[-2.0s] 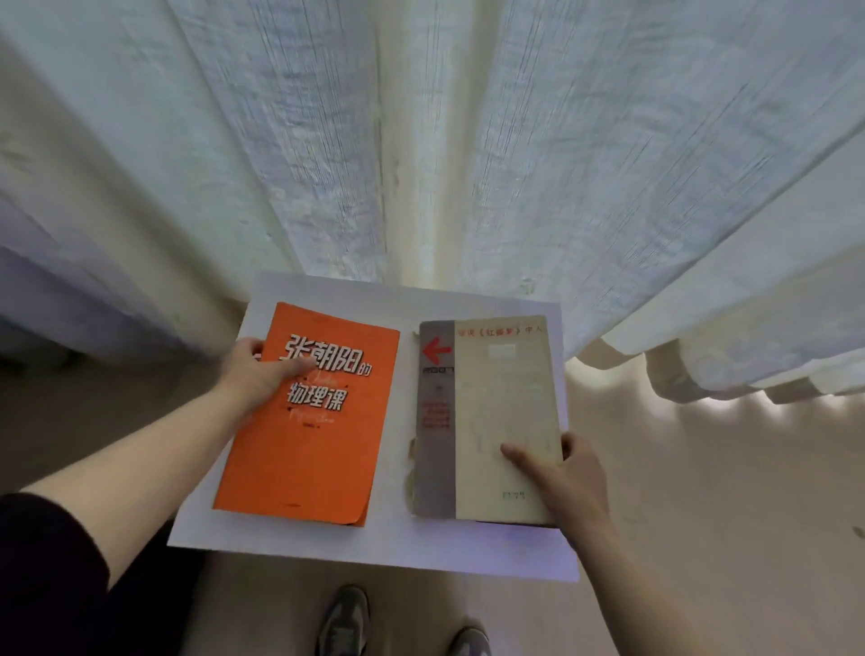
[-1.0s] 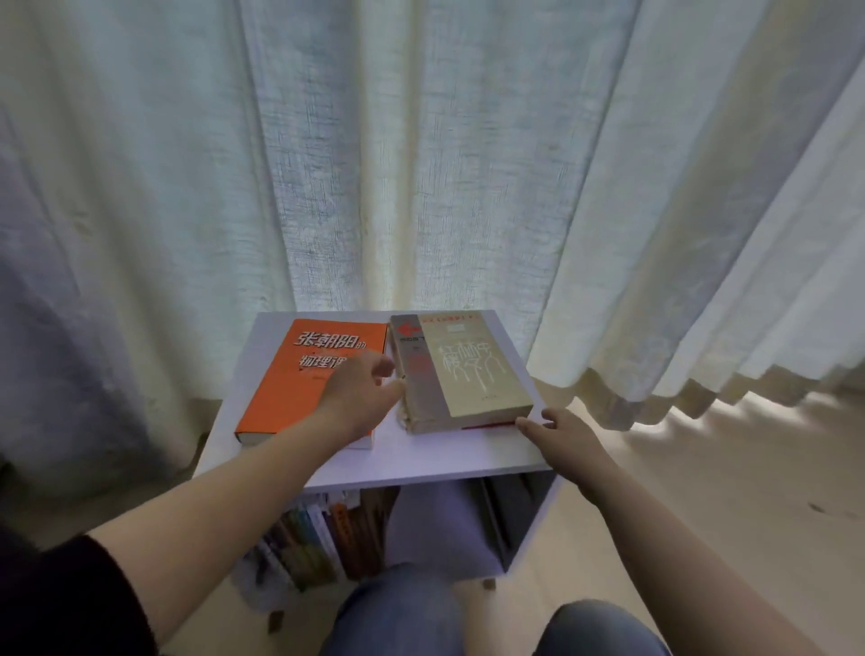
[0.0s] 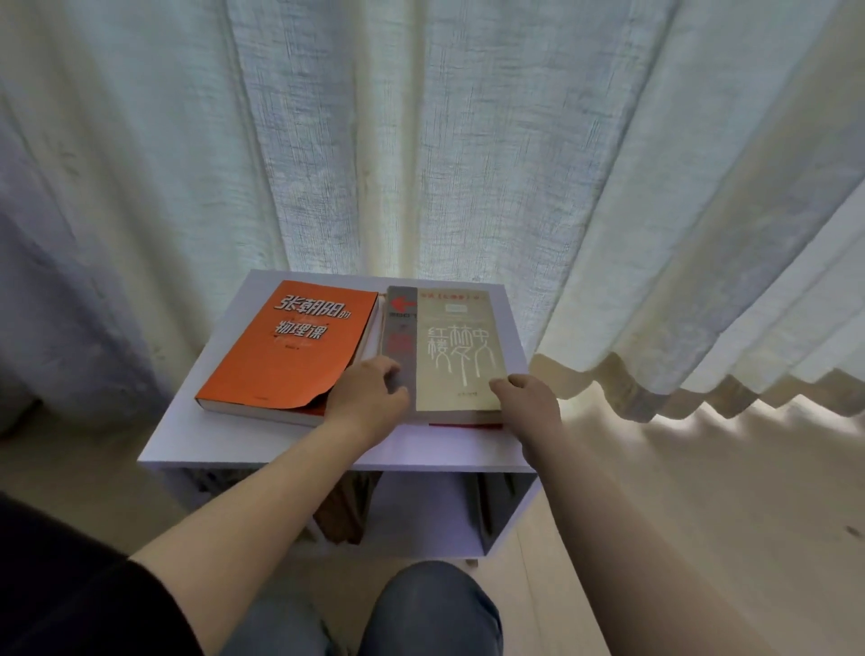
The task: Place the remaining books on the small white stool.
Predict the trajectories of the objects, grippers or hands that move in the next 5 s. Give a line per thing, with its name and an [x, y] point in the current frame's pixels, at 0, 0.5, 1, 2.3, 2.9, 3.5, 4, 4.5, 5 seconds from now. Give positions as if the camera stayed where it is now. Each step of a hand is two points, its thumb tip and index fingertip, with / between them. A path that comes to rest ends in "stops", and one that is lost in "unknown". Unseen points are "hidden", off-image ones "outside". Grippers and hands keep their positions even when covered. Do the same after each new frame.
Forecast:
worn beige and gray book: [442, 353] [442, 416] [452, 423] [387, 425] [389, 425] [402, 429] [429, 430] [380, 428] [360, 425]
left hand: [402, 382]/[404, 367] [388, 432]/[391, 420] [402, 435]/[408, 445] [390, 356]/[392, 369] [336, 369]/[347, 378] [325, 368]/[345, 380] [366, 362]/[381, 373] [294, 343]/[320, 372] [244, 325]/[305, 386]
right hand: [497, 380]/[506, 397] [506, 470]/[505, 498] [491, 443]/[506, 471] [399, 409]/[398, 414] [434, 401]/[428, 416] [488, 409]/[468, 422] [543, 395]/[487, 410] [436, 406]/[424, 405] [425, 392]/[404, 409]

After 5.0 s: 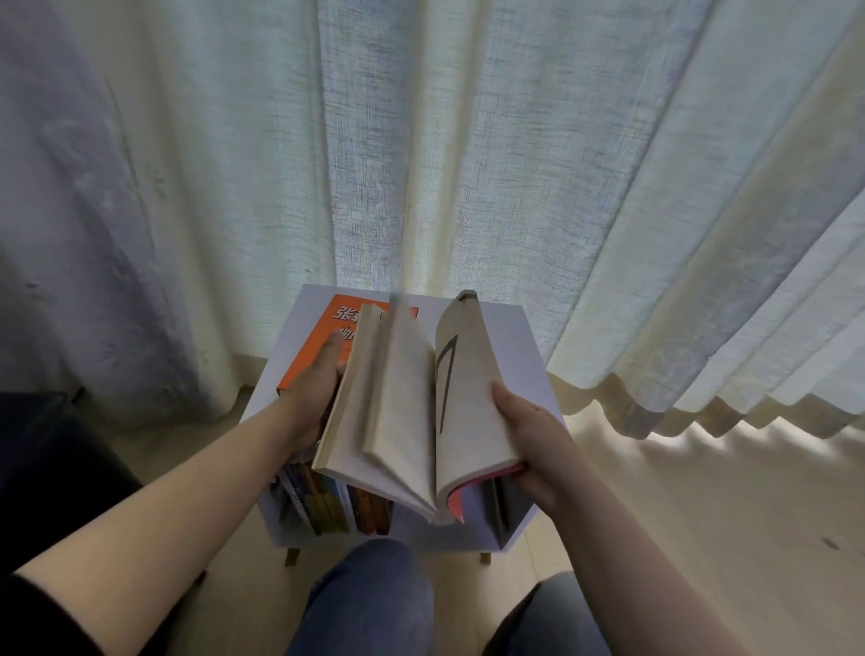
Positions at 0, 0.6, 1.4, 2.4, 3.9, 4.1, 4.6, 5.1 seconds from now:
worn beige and gray book: [430, 410] [498, 411] [500, 419] [489, 362] stops
brown illustrated herbal book: [383, 513] [383, 513] [383, 513] [383, 513] [376, 486] [390, 505] [444, 617] [489, 648]
left hand: [341, 327]/[386, 378] [428, 326]/[462, 372] [427, 402]/[432, 406] [358, 474]/[366, 477] [281, 516]/[289, 516] [290, 513]/[297, 514] [351, 495]/[360, 495] [406, 498]/[395, 480]
right hand: [489, 383]/[468, 397] [544, 392]/[517, 405] [548, 426]/[541, 424] [522, 496]/[509, 477] [379, 484]/[380, 487] [401, 495]/[399, 501] [480, 528]/[470, 524] [585, 522]/[571, 520]

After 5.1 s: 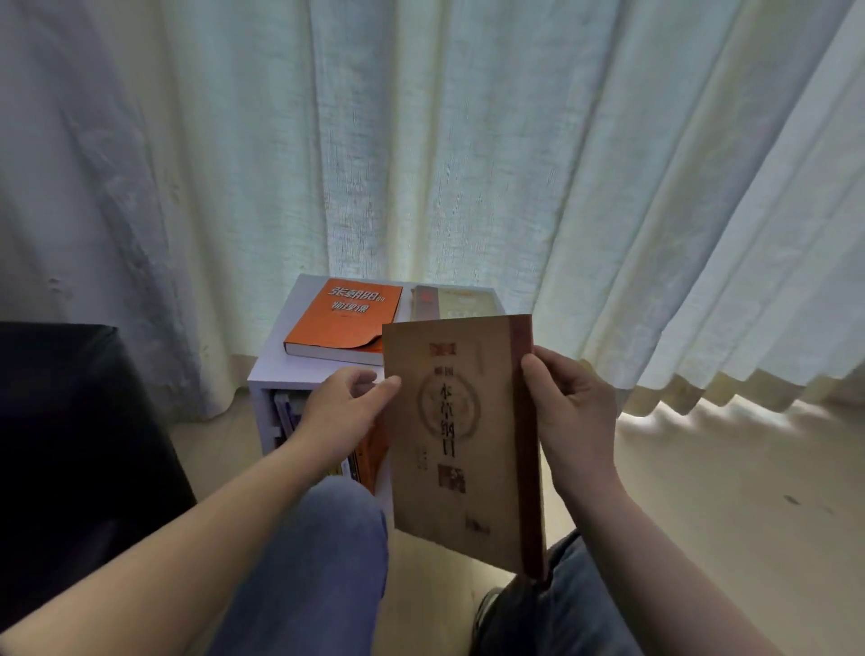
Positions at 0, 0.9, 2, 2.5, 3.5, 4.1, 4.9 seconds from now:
brown illustrated herbal book: [462, 437] [431, 408] [463, 401] [453, 406] [444, 377] [416, 360] [406, 352]
left hand: [399, 372]/[389, 374] [447, 353]/[440, 369] [404, 335]/[419, 350] [385, 337]/[401, 350] [376, 308]/[390, 325] [367, 300]/[375, 318] [356, 295]/[367, 314]
right hand: [528, 356]/[515, 345] [470, 381]/[448, 384] [559, 343]/[505, 353] [555, 345]/[502, 358] [522, 346]/[503, 352] [497, 314]/[458, 330] [469, 298]/[439, 312]

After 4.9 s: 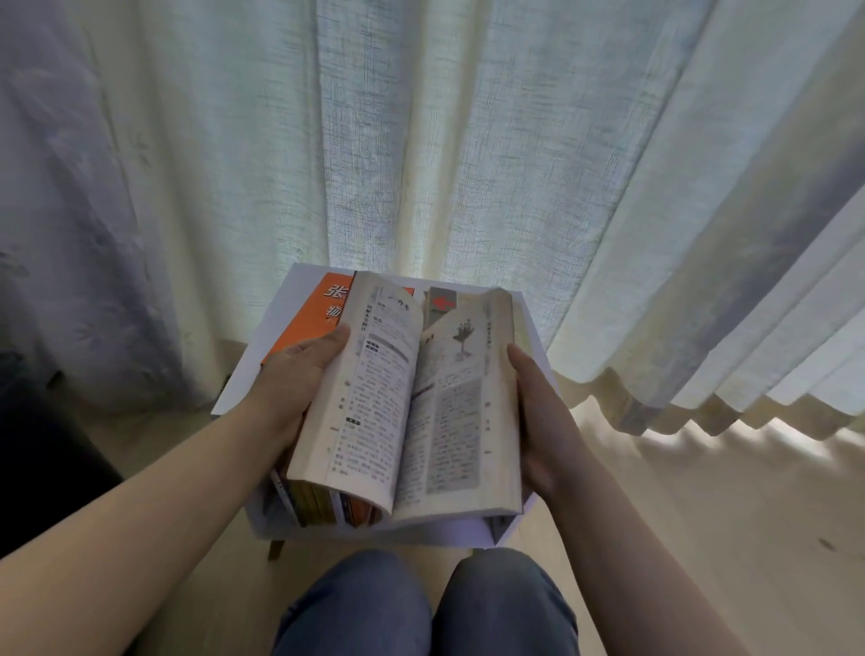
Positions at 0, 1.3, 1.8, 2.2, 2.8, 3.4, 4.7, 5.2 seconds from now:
brown illustrated herbal book: [411, 406] [507, 482] [450, 572] [406, 548] [386, 489] [375, 487] [379, 474] [380, 484]
left hand: [349, 327]/[363, 348] [435, 391]/[434, 389] [404, 515]/[403, 504] [383, 514]/[376, 525] [368, 464]/[369, 482] [357, 480]/[347, 501] [335, 494]/[340, 492] [364, 496]/[356, 482]
right hand: [502, 344]/[459, 353] [572, 432]/[537, 429] [502, 503]/[482, 492] [436, 531]/[452, 506] [395, 527]/[392, 521] [359, 548]/[376, 506] [370, 507]/[382, 471] [412, 528]/[422, 497]

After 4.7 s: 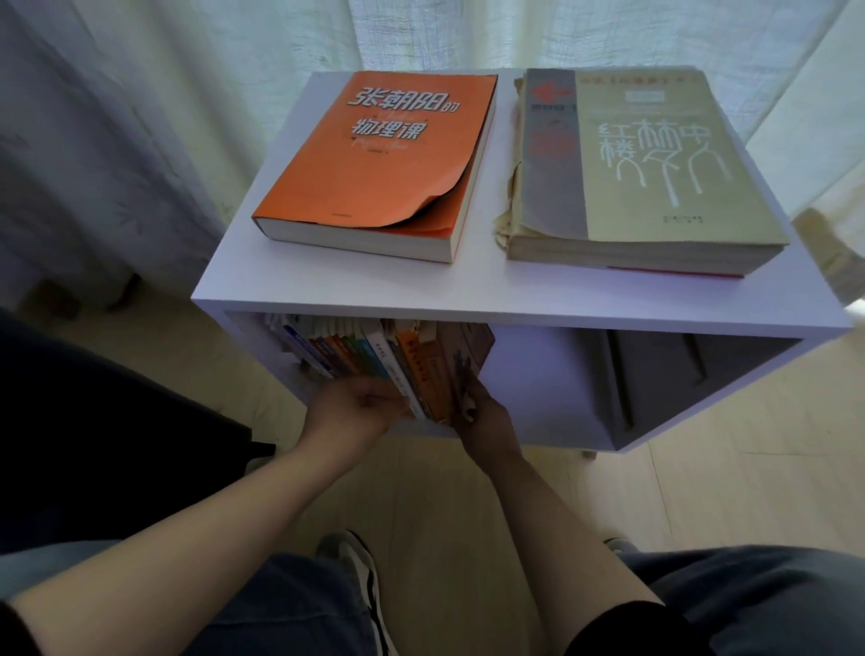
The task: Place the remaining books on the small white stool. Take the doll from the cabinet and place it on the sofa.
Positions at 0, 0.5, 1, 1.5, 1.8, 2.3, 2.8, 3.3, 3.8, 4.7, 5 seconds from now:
brown illustrated herbal book: [459, 368] [449, 387] stops
left hand: [399, 398]/[405, 396] [426, 421]/[414, 397] unknown
right hand: [451, 406]/[465, 363] [508, 462]/[521, 413] unknown

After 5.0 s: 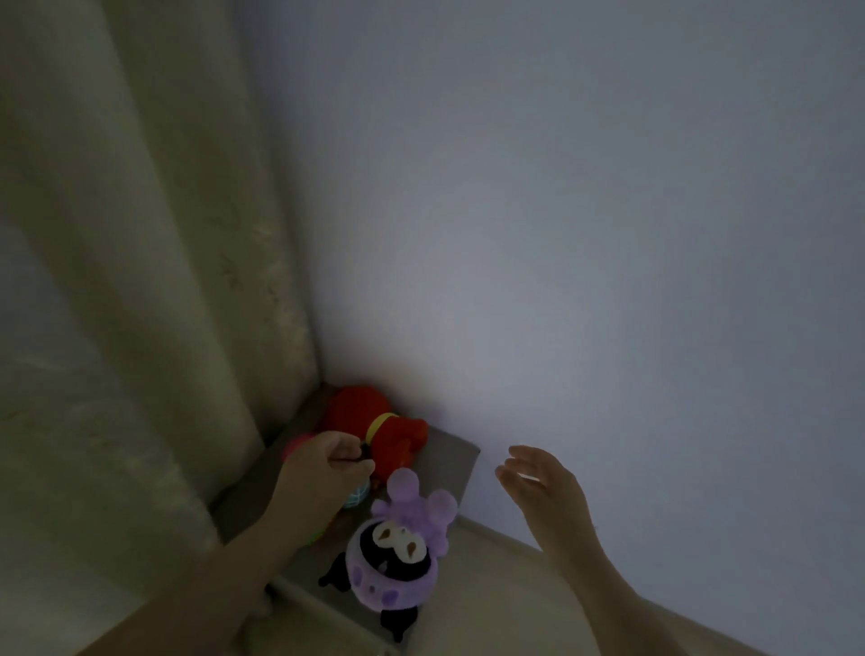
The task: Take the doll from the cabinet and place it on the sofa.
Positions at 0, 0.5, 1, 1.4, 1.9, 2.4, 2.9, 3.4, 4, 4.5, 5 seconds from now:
red plush toy: [374, 426] [374, 426] [373, 422] [385, 419] [385, 369] outside hidden hidden hidden hidden hidden
purple plush doll: [397, 552] [397, 552] [397, 550] [424, 500] [454, 427] [328, 566] hidden hidden hidden hidden hidden
left hand: [372, 463]/[364, 443] [398, 442]/[388, 428] [407, 449]/[402, 437] [387, 408]/[383, 405] [369, 354]/[369, 355] outside unknown
right hand: [503, 469]/[507, 448] [446, 486]/[455, 476] [432, 498]/[436, 500] [448, 467]/[449, 463] [480, 395]/[486, 394] [324, 497]/[337, 487] unknown

